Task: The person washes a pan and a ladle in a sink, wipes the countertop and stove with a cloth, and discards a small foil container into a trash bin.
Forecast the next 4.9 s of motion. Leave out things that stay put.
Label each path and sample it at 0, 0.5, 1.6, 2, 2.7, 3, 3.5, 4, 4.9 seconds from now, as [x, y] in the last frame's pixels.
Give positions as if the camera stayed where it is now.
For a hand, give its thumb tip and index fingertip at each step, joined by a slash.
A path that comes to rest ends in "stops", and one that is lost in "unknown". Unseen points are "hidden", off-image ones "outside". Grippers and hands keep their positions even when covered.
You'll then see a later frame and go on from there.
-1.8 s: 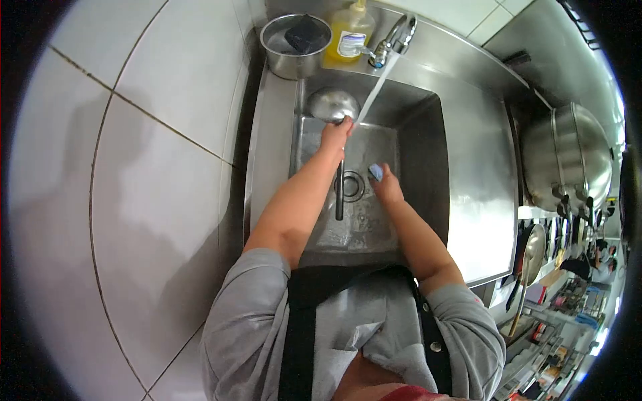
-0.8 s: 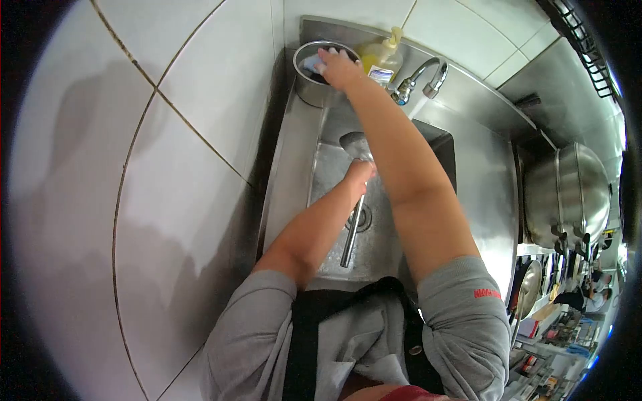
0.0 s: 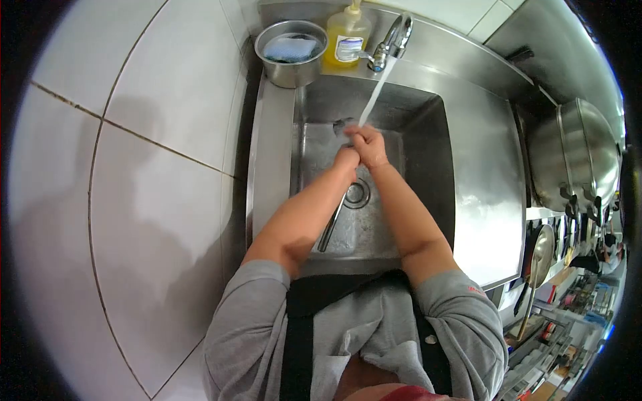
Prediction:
all-steel ladle: [344, 130] [370, 149] [349, 126] [345, 128] [340, 115] [317, 102] [341, 130] [337, 147] [417, 202]
chrome faucet lever: [365, 56] [365, 56] [365, 56] [365, 56] [365, 56] [365, 56] [368, 56] [380, 56] [380, 56]
left hand: [361, 147]/[362, 143] [367, 154]/[347, 144] [359, 135]/[362, 137] [360, 139]/[360, 138] [347, 113]/[354, 114] [329, 101]/[340, 104] [358, 123]/[363, 124] [356, 132]/[363, 140] [450, 272]/[456, 261]
right hand: [354, 136]/[348, 132] [378, 128]/[374, 136] [346, 107]/[346, 102] [359, 94]/[353, 95] [355, 128]/[359, 128] [370, 174]/[377, 171] [368, 67]/[369, 53] [372, 171]/[376, 149] [419, 256]/[415, 251]

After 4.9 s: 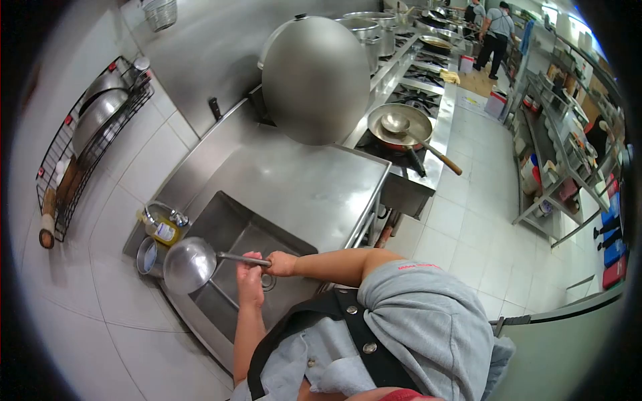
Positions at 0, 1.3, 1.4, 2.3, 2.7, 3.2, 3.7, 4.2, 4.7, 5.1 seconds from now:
all-steel ladle: [195, 264] [197, 258] [221, 259] [419, 110] [538, 141] [531, 163] [527, 142] [509, 103] [502, 87] [497, 69]
left hand: [254, 262]/[250, 254] [217, 245]/[223, 248] [240, 249]/[246, 256] [449, 110]/[450, 125] [528, 192]/[532, 183] [528, 145]/[530, 140] [517, 146]/[515, 143] [496, 132]/[493, 132] [486, 106]/[482, 104] [477, 83]/[471, 80]
right hand: [263, 272]/[269, 271] [295, 272]/[288, 263] [295, 270]/[288, 260] [464, 186]/[467, 180] [528, 209]/[528, 216] [535, 199]/[533, 206] [540, 165]/[539, 170] [527, 124]/[527, 128] [517, 102]/[517, 105] [510, 84]/[511, 86]

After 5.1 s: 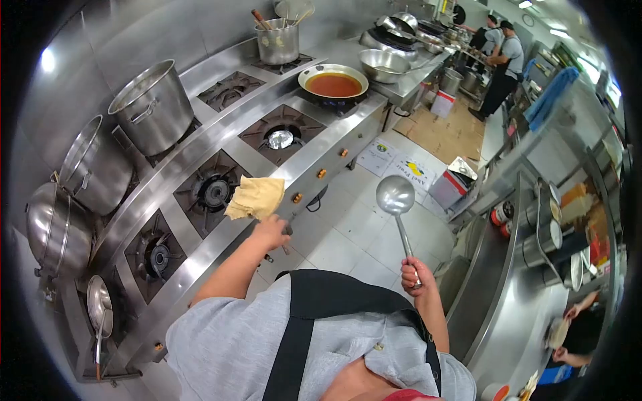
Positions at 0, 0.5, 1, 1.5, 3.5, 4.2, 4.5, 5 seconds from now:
all-steel ladle: [396, 197] [417, 130] outside [266, 0] hidden hidden hidden hidden
yellow cloth: [256, 197] [250, 195] [250, 193] [250, 193] [255, 184] [293, 146] [297, 149] [287, 168]
left hand: [287, 241]/[284, 224] [290, 196]/[280, 193] [296, 167]/[290, 168] [297, 149]/[288, 154] [261, 172]/[252, 174] [305, 157]/[287, 151] [298, 168]/[285, 161] [323, 223]/[317, 217]
right hand: [409, 256]/[406, 264] [432, 185]/[429, 187] [376, 34]/[373, 34] [291, 18]/[293, 20] [268, 127]/[266, 129] [305, 144]/[293, 140] [318, 161]/[303, 155] [306, 184]/[285, 184]

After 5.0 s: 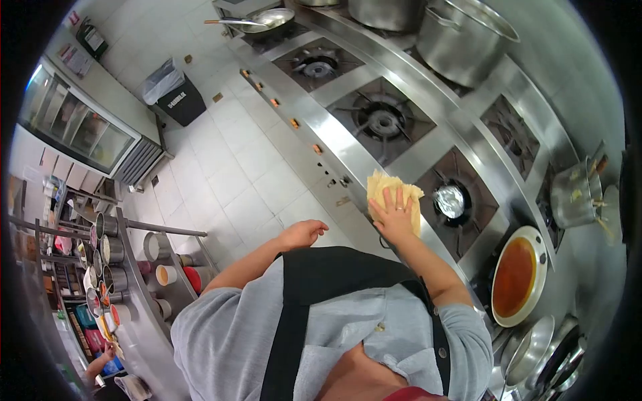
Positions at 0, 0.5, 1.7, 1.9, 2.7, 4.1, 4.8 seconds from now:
yellow cloth: [394, 202] [345, 147] [260, 64] [260, 62] stops
red frying pan with black handle: [268, 22] [268, 22] [268, 22] [268, 22] [268, 22] [264, 20] [230, 6]
long ladle with wooden handle: [273, 19] [273, 19] [273, 19] [273, 19] [273, 19] [275, 11] [267, 63]
left hand: [313, 233]/[324, 228] [243, 190]/[249, 187] [197, 70]/[203, 72] [194, 44]/[202, 45] [205, 22]/[215, 22] [228, 25]/[227, 26] [192, 14]/[191, 15]
right hand: [377, 224]/[374, 198] [332, 164]/[323, 135] [246, 69]/[246, 60] [247, 64]/[247, 57] [221, 42]/[224, 45] [208, 40]/[218, 39] [178, 96]/[188, 96]

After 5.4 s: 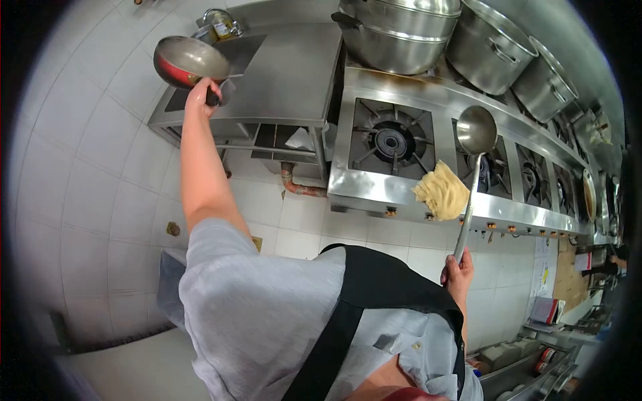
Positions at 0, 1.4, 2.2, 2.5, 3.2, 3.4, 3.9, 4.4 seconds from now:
red frying pan with black handle: [191, 63] hidden [470, 254] [478, 235] [480, 227] [469, 226] [471, 219] [468, 212]
long ladle with wooden handle: [476, 132] [495, 329] [457, 315] [456, 303] [455, 290] [453, 292] [446, 292] [442, 297]
left hand: [212, 81]/[211, 86] [525, 294]/[521, 290] [444, 260]/[442, 257] [453, 245]/[450, 242] [463, 236]/[459, 235] [452, 241]/[448, 240] [463, 235]/[457, 238] [459, 231]/[456, 232]
right hand: [449, 258]/[456, 244] [471, 362]/[474, 358] [420, 334]/[422, 334] [421, 325]/[423, 326] [424, 316]/[425, 317] [421, 316]/[423, 317] [416, 318]/[418, 319] [411, 321]/[412, 322]

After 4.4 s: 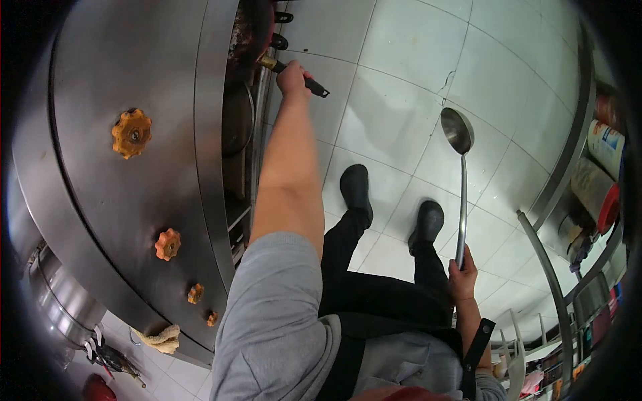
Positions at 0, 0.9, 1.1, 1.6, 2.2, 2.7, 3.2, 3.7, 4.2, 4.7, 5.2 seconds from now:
red frying pan with black handle: [253, 35] [259, 61] [260, 50] [262, 50] [256, 63] [260, 68] [267, 70] hidden hidden hidden hidden
long ladle with wooden handle: [457, 131] [440, 127] [440, 122] [450, 120] [436, 133] [436, 128] [460, 155] hidden hidden hidden hidden
left hand: [296, 60]/[297, 65] [241, 50]/[243, 54] [237, 39]/[238, 42] [284, 66]/[271, 59] [243, 93]/[229, 85] [275, 71]/[251, 76] [344, 239]/[347, 228] [296, 333]/[305, 315] [174, 320]/[184, 287] unknown
right hand: [452, 263]/[461, 245] [445, 253]/[453, 235] [445, 250]/[453, 231] [446, 260]/[456, 240] [440, 259]/[448, 242] [440, 259]/[449, 240] [445, 304]/[459, 282] outside unknown

